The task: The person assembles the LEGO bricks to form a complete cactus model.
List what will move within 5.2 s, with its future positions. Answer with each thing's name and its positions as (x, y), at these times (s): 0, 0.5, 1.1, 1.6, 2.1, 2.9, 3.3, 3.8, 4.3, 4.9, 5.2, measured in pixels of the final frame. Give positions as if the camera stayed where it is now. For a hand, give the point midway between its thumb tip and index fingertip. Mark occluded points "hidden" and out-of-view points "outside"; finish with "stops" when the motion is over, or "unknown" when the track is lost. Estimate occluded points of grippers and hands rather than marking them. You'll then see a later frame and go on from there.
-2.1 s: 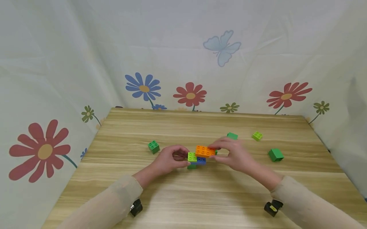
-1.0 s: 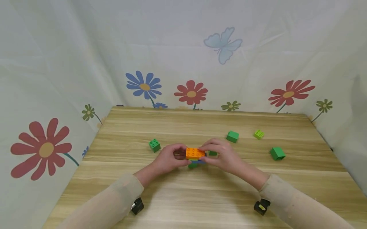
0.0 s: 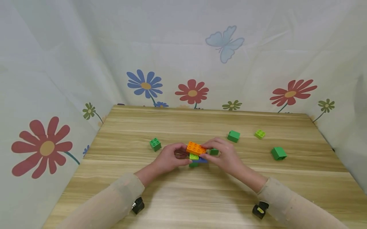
orange long brick: (196, 149) (192, 151) (190, 151) stops
left hand: (188, 155) (188, 154) (188, 154) (187, 155) (187, 155) (188, 155) (188, 155) (188, 155) (188, 155) (181, 154) (171, 151)

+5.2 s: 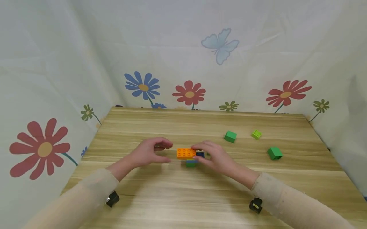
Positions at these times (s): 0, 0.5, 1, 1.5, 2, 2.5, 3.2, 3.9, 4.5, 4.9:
green square brick: (153, 144) (153, 144) (153, 145) (153, 145) (157, 140) (169, 139) (175, 146) stops
left hand: (169, 151) (154, 141) (150, 143) (150, 144) (154, 139) (166, 138) (173, 145) stops

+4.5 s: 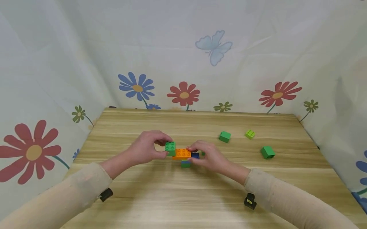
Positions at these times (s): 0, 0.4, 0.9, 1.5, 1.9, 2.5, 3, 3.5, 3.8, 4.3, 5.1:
green square brick: (170, 149) (171, 150) (172, 150) (172, 149) (171, 147) (171, 145) (172, 144) (172, 144) (172, 143) (173, 141) (174, 139)
left hand: (168, 148) (169, 148) (170, 149) (170, 148) (167, 146) (161, 150) (169, 161) (175, 161) (176, 160) (179, 157) (181, 156)
right hand: (184, 154) (184, 155) (184, 155) (184, 155) (184, 155) (183, 156) (184, 155) (191, 151) (194, 148) (198, 147) (205, 146)

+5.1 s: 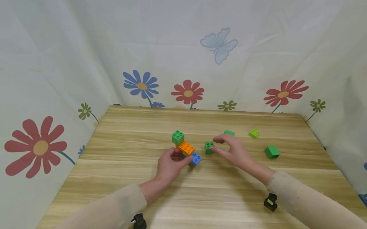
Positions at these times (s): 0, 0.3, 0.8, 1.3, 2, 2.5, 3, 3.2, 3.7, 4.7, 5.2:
lime flat square brick: (254, 134) (254, 134) (254, 134) (254, 134) (254, 134) (254, 134) (254, 134) (254, 132) (253, 133) (230, 131) (213, 140)
right hand: (208, 144) (208, 145) (208, 145) (211, 144) (227, 135) (243, 128) (248, 129) (249, 130) (248, 132) (226, 131) (209, 141)

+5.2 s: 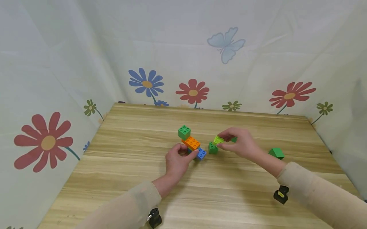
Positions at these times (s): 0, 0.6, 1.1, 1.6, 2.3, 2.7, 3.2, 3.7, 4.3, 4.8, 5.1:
lime flat square brick: (218, 140) (208, 149) (205, 152) stops
right hand: (214, 141) (203, 149) (201, 153) (200, 153) (202, 153) (203, 153) (203, 153) (202, 153) (202, 154) (202, 150) (207, 145)

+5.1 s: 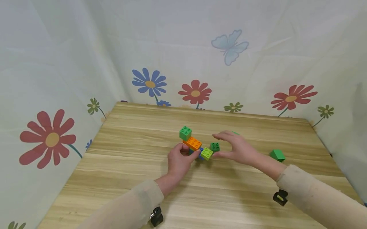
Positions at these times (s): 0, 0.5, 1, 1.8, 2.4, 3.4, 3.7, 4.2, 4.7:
green square brick: (214, 148) (214, 148) (214, 148) (215, 148) (218, 144) (210, 147) (208, 149) stops

